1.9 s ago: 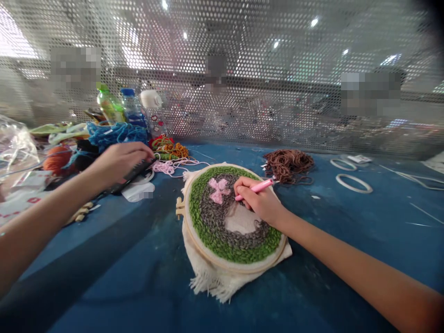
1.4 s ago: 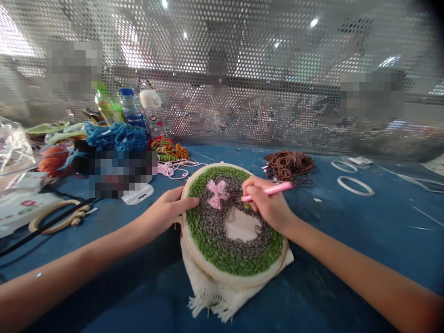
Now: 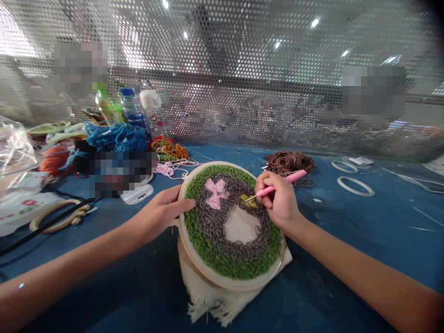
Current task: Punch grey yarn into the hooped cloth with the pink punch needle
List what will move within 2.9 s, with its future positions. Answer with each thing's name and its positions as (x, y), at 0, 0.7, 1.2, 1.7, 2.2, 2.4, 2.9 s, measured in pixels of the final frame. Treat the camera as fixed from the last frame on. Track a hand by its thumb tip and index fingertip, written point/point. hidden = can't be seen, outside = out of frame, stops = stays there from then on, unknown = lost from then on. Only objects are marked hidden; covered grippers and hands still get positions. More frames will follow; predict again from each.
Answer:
pink punch needle: (277, 185) (273, 186) (268, 189) (263, 191) (261, 197) (263, 194) (264, 193)
right hand: (262, 181)/(261, 190) (256, 183)/(257, 192) (251, 188)/(251, 198) (247, 191)/(247, 201) (242, 197)/(244, 207) (247, 193)/(248, 203) (248, 192)/(249, 204)

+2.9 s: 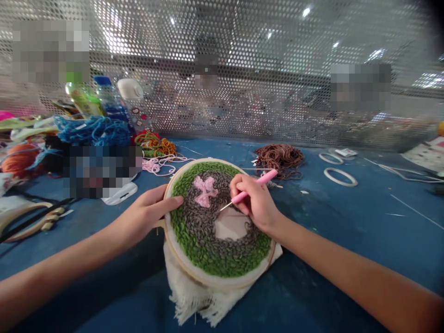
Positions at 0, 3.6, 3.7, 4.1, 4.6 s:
pink punch needle: (250, 189) (239, 200) (239, 201) (239, 200) (239, 196)
right hand: (234, 188)/(235, 200) (218, 202)/(223, 214) (218, 203)/(223, 213) (219, 202)/(223, 213) (220, 198)/(223, 209)

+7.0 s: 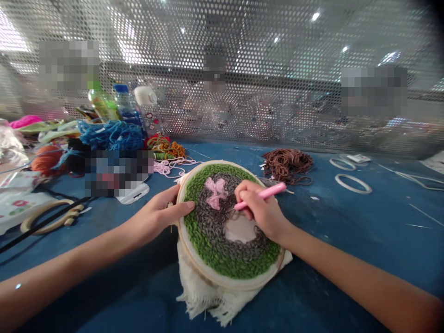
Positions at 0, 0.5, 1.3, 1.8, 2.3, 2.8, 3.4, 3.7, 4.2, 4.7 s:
pink punch needle: (260, 195) (269, 192) (255, 209) (269, 193) (264, 190) (263, 191) (259, 200) (260, 191) (255, 199) (253, 206)
right hand: (239, 195)/(240, 205) (252, 187)/(253, 198) (230, 202)/(233, 212) (251, 191)/(251, 202) (245, 191)/(246, 201) (244, 193)/(246, 204) (236, 194)/(238, 205) (240, 190)/(240, 200) (239, 197)/(241, 206) (232, 201)/(233, 207)

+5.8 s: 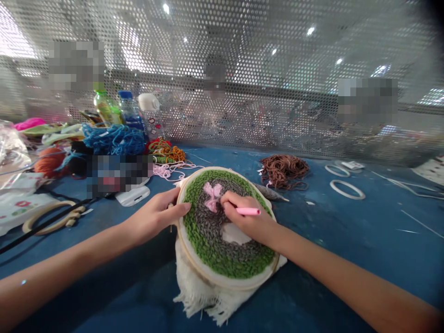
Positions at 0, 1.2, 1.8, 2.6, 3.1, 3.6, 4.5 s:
pink punch needle: (246, 211) (255, 197) (255, 196) (255, 197) (252, 199) (252, 198) (253, 192)
grey yarn: (269, 192) (281, 190) (254, 171) (267, 186) (260, 180) (258, 181) (272, 192)
left hand: (194, 203)/(200, 199) (299, 174)/(296, 182) (279, 108)/(283, 111) (289, 154)/(296, 166) (293, 103)/(300, 114) (270, 71)/(278, 81) (203, 196)/(186, 201)
right hand: (227, 207)/(229, 212) (245, 191)/(247, 204) (242, 197)/(242, 204) (242, 196)/(242, 204) (239, 199)/(240, 208) (238, 198)/(238, 206) (240, 192)/(240, 200)

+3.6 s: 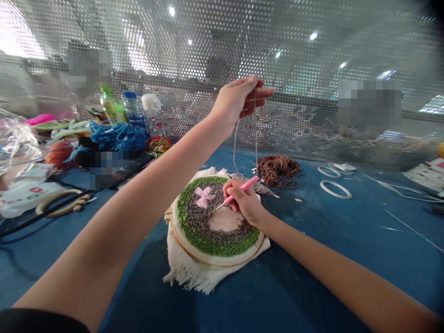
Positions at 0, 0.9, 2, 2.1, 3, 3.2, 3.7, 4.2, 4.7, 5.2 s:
pink punch needle: (239, 191) (242, 186) (240, 214) (251, 200) (243, 210) (249, 199) (246, 207) (248, 203) (247, 215) (247, 209)
grey yarn: (246, 176) (257, 187) stops
left hand: (256, 79)/(263, 87) (196, 188)/(181, 192) (187, 202)/(186, 188) (186, 201)/(186, 189) (187, 202)/(187, 191) (186, 203)/(187, 192) (187, 203)/(188, 188) stops
right hand: (228, 191)/(227, 198) (230, 186)/(230, 193) (223, 206)/(219, 209) (234, 197)/(230, 203) (225, 206)/(221, 210) (233, 198)/(228, 205) (228, 205)/(224, 210) (229, 201)/(225, 208) (226, 211)/(222, 216) (227, 205)/(222, 210)

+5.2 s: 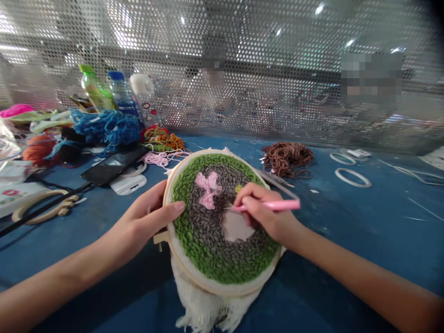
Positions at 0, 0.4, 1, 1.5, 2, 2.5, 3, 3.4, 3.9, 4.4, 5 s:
pink punch needle: (265, 206) (273, 200) (265, 212) (269, 211) (268, 204) (276, 208) (276, 201) (258, 219) (261, 228) (265, 229) (266, 227)
right hand: (240, 202)/(235, 209) (253, 197)/(251, 207) (236, 207)/(232, 214) (242, 210)/(240, 218) (244, 202)/(241, 212) (251, 207)/(248, 216) (257, 199)/(254, 208) (234, 214)/(231, 219) (236, 222)/(232, 230) (234, 219)/(229, 227) (238, 220)/(234, 231)

